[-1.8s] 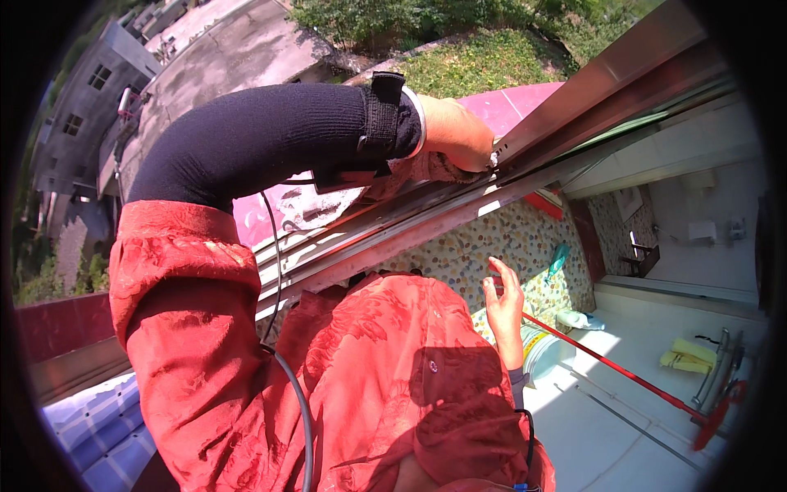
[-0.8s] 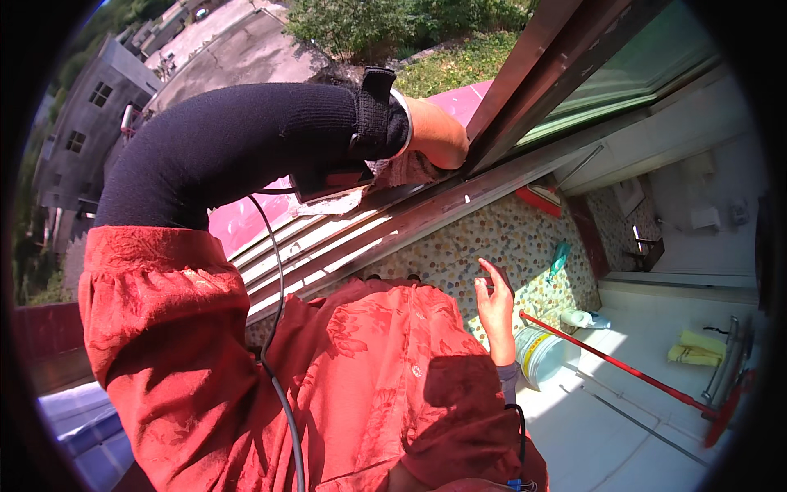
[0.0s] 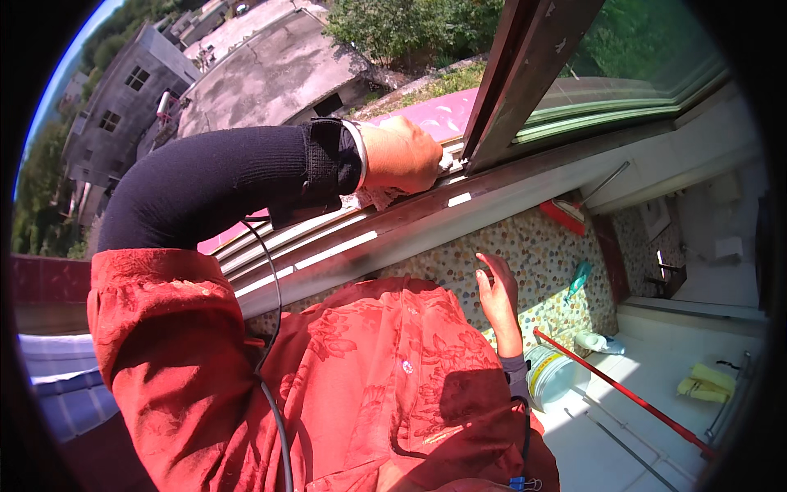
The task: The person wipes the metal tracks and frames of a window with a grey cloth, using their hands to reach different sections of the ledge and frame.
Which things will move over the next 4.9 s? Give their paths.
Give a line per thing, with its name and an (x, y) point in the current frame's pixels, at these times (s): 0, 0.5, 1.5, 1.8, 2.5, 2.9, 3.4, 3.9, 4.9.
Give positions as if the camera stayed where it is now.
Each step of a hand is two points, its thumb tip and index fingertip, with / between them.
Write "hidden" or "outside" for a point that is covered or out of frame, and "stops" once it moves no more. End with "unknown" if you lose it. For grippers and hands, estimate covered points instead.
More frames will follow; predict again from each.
grey cloth: (384, 194) (334, 205) (382, 169) (377, 170) (377, 178) (359, 186) (291, 208) (220, 253) (283, 196)
brown-framed sliding window pane: (596, 68) (596, 68) (596, 68) (596, 68) (573, 79) (557, 91) (543, 87) (550, 79) (569, 58)
left hand: (421, 174)/(407, 165) (352, 184)/(341, 181) (436, 168)/(432, 159) (429, 172)/(425, 165) (432, 179)/(431, 170) (397, 186)/(394, 182) (274, 239)/(276, 228) (216, 270)/(218, 256) (310, 228)/(307, 219)
right hand: (481, 274)/(481, 256) (478, 271)/(477, 255) (480, 304)/(486, 285) (513, 212)/(505, 177) (526, 22)/(494, 14) (530, 27)/(505, 22) (534, 32)/(507, 21) (545, 30)/(522, 20) (506, 25)/(483, 15)

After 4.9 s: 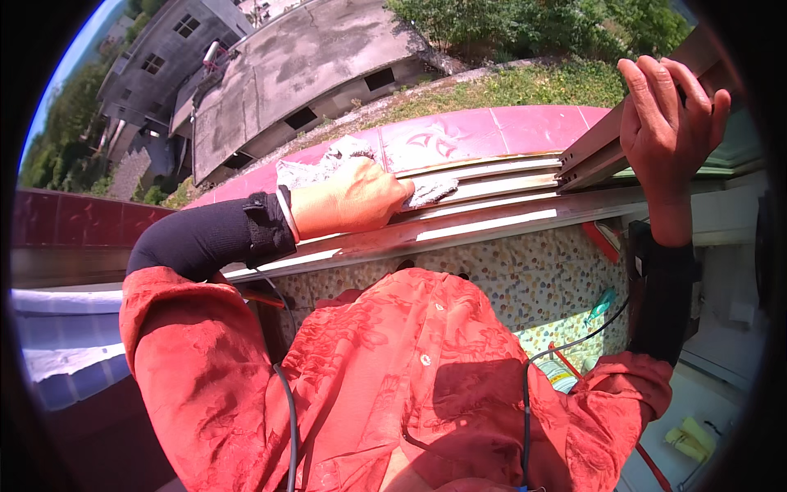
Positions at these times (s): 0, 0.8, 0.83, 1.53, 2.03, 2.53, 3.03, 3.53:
grey cloth: (369, 166) (266, 229) (270, 226) (331, 283) (315, 264) (316, 328) (349, 339) (386, 314)
black crevice brush: hidden hidden hidden hidden hidden hidden (353, 329) (375, 282)
brown-framed sliding window pane: (689, 135) (673, 223) stops
left hand: (391, 205)/(390, 196) (264, 245)/(267, 221) (269, 245)/(273, 215) (310, 279)/(332, 256) (321, 274)/(323, 253) (280, 332)/(295, 298) (331, 339)/(334, 328) (351, 314)/(349, 308)
right hand: (639, 77)/(625, 62) (622, 79)/(607, 59) (619, 81)/(603, 61) (375, 292)/(364, 272) (359, 308)/(363, 287) (356, 339)/(366, 334) (383, 328)/(384, 316) (423, 287)/(423, 281)

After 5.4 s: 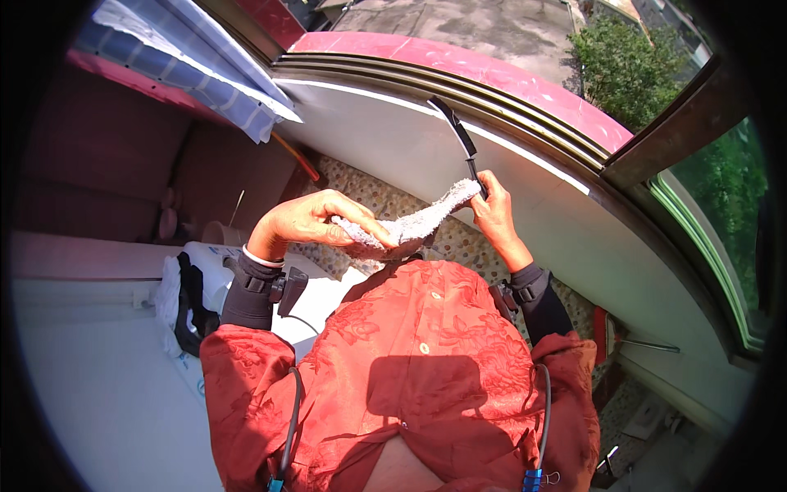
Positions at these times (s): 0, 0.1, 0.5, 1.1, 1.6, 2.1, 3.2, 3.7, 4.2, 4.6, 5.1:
grey cloth: (412, 229) (417, 229) (445, 196) (449, 191) (411, 216) (454, 182) (453, 165) (509, 107) (393, 80) (435, 107) (414, 100)
black crevice brush: (462, 138) (474, 131) (490, 92) (470, 89) (470, 162) hidden hidden hidden hidden hidden hidden
left hand: (350, 211)/(392, 213) (360, 257)/(390, 244) (421, 248)/(424, 212) (429, 193)/(429, 171) (386, 168)/(409, 173) (474, 246)/(495, 201) (424, 107)/(450, 113) (374, 71)/(382, 56) (316, 60)/(319, 56) (317, 62)/(319, 59) (285, 70)/(287, 65)
right hand: (470, 193)/(471, 184) (475, 188)/(476, 179) (463, 168)/(472, 150) (486, 161)/(481, 137) (486, 205)/(483, 189) (470, 228)/(470, 223) (480, 206)/(499, 149) (540, 132)/(534, 92) (421, 77)/(393, 59) (473, 113)/(443, 84) (447, 107)/(412, 80)

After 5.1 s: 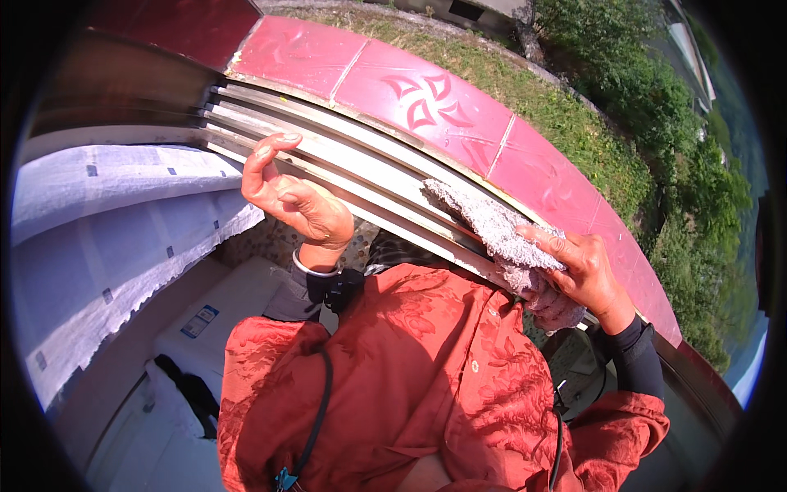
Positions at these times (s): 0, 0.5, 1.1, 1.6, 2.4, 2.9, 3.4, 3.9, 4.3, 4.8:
grey cloth: (510, 244) (397, 179) (453, 211) (369, 147) (416, 171) (377, 144) (275, 116) (355, 142) (374, 140) (398, 130)
left hand: (284, 188)/(269, 144) (289, 201)/(261, 151) (327, 231)/(282, 176) (341, 218)/(298, 174) (355, 230)/(320, 185) (343, 223)/(315, 178) (354, 224)/(308, 179) (357, 220)/(312, 177) (357, 227)/(314, 184) (362, 222)/(319, 177)
right hand: (547, 267)/(526, 232) (424, 175)/(376, 134) (500, 210)/(465, 173) (348, 106)/(339, 87) (435, 135)/(424, 111) (369, 112)/(377, 95) (317, 128)/(323, 105) (361, 104)/(337, 55) (365, 79)/(353, 48) (382, 68)/(357, 34)

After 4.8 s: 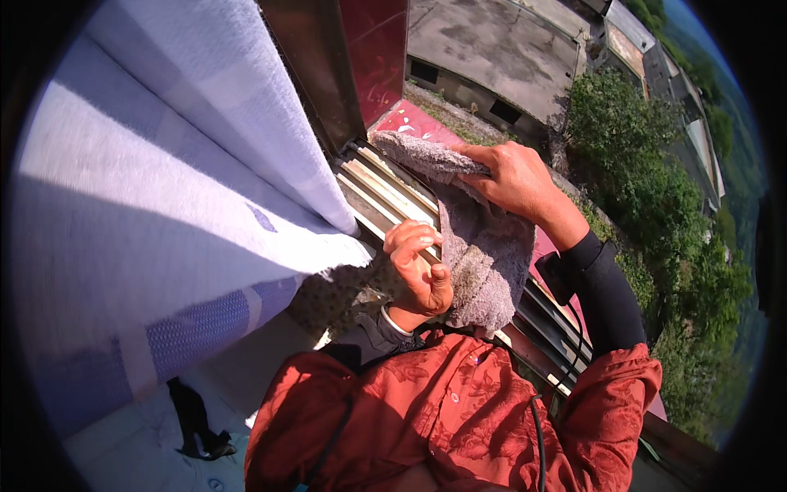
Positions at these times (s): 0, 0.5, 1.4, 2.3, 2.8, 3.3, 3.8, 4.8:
grey cloth: (467, 221) (464, 220) (473, 213) (513, 277) (480, 235) (503, 272) (508, 278) (475, 240)
left hand: (448, 269)/(426, 237) (449, 262)/(426, 234) (442, 261)/(422, 235) (442, 258)/(429, 233) (439, 251)/(427, 225) (452, 263)/(446, 241) (436, 245)/(430, 221) (451, 250)/(443, 227)
right hand: (468, 179)/(457, 150) (455, 175)/(442, 145) (486, 171)/(485, 144) (543, 275)/(546, 251) (490, 199)/(495, 184) (517, 261)/(523, 243) (533, 274)/(536, 249) (450, 174)/(446, 148)

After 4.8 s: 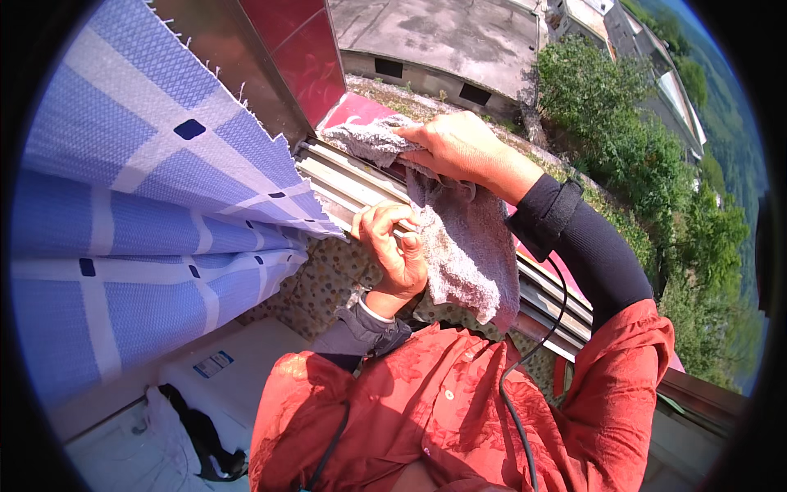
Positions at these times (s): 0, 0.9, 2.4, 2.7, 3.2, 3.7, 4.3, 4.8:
grey cloth: (449, 221) (469, 238) (496, 198) (567, 243) (607, 272) (578, 323) (601, 342) (618, 274)
left hand: (419, 236)/(407, 213) (395, 230)/(386, 209) (437, 231)/(424, 218) (436, 231)/(421, 217) (480, 259)/(473, 249) (568, 359)/(593, 342) (598, 364)/(603, 333) (670, 310)/(652, 188)
right hand: (408, 157)/(400, 131) (496, 219)/(494, 195) (528, 201)/(530, 181) (596, 253)/(603, 240) (618, 306)/(613, 277) (575, 376)/(599, 358) (572, 397)/(610, 376) (564, 396)/(574, 385)

